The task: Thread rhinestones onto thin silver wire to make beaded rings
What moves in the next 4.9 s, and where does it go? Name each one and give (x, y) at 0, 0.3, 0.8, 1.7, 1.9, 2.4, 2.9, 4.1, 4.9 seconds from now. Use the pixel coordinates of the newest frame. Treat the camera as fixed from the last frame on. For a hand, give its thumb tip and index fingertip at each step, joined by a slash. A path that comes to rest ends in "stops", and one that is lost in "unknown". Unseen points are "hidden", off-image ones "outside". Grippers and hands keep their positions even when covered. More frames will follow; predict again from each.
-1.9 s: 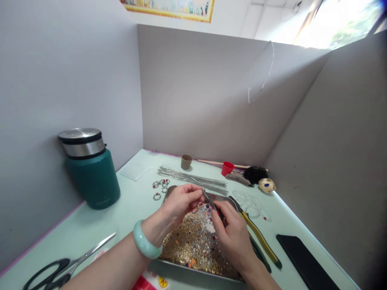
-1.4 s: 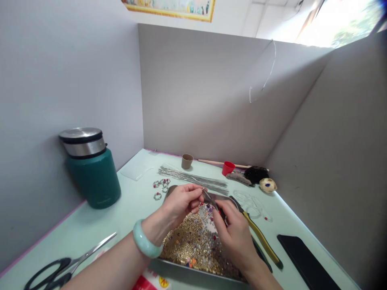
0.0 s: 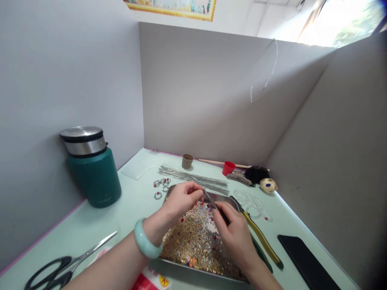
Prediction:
left hand: (206, 191)/(205, 194) (207, 192)/(205, 192) (207, 193)/(204, 191) (203, 196)/(206, 204) (204, 196)/(204, 208) (205, 191)/(208, 201) (206, 193)/(207, 203) (205, 189)/(209, 200) (203, 191)/(206, 200)

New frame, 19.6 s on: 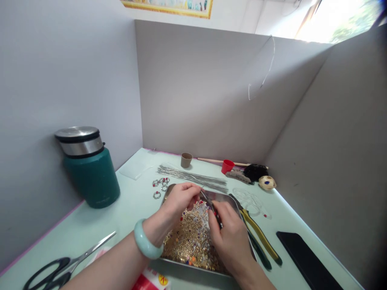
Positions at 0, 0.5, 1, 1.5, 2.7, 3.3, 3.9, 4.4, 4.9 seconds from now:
left hand: (202, 190)/(199, 197) (202, 190)/(201, 197) (201, 191)/(200, 198) (202, 190)/(206, 194) (203, 191)/(206, 188) (204, 193)/(205, 188) (202, 192)/(204, 188) (201, 192)/(204, 189) (200, 192)/(202, 185)

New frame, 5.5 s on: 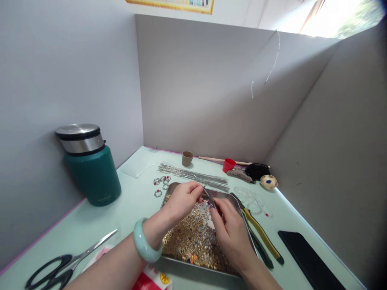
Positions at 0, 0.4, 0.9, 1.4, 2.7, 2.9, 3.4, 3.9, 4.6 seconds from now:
left hand: (204, 188)/(203, 200) (205, 185)/(206, 197) (207, 188)/(207, 198) (206, 189)/(206, 199) (205, 189)/(206, 199) (206, 189)/(207, 199) (205, 190)/(204, 201) (207, 186)/(210, 197) (207, 187)/(206, 199)

